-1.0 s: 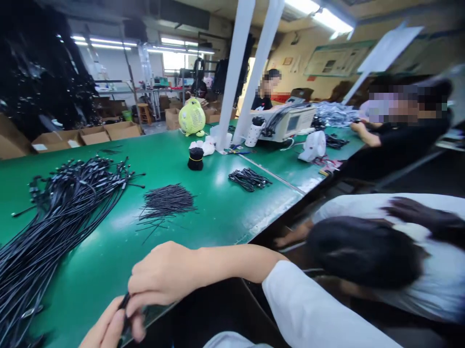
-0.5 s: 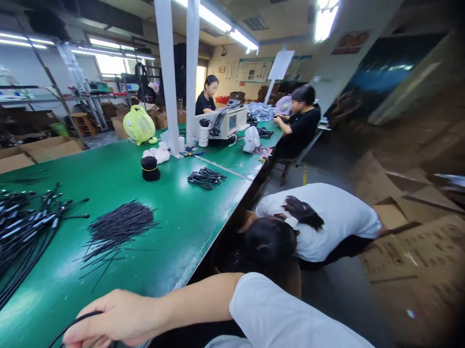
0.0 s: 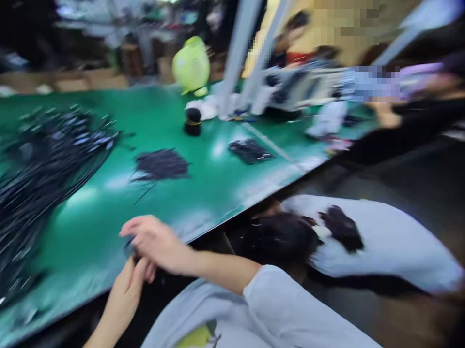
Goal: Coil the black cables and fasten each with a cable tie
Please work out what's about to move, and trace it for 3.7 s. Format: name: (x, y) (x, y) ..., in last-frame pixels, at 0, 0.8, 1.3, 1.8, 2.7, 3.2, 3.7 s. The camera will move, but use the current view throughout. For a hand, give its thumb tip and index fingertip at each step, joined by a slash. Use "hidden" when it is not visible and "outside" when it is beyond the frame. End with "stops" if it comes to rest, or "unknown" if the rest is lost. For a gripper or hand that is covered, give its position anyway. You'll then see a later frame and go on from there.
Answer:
black cable with connectors: (133, 252) (133, 263) (143, 258) (107, 235) (119, 269) (126, 290) (112, 269)
left hand: (164, 237)/(166, 243) (128, 254)/(152, 267) (147, 246)/(158, 254) (100, 234)/(112, 241) (122, 262)/(122, 283) (119, 295)/(122, 315) (109, 268)/(123, 276)
right hand: (127, 250)/(128, 248) (116, 222)/(121, 231) (122, 211)/(130, 222) (126, 264)/(118, 252) (129, 267)/(138, 265) (129, 303)/(140, 288) (179, 157)/(179, 160)

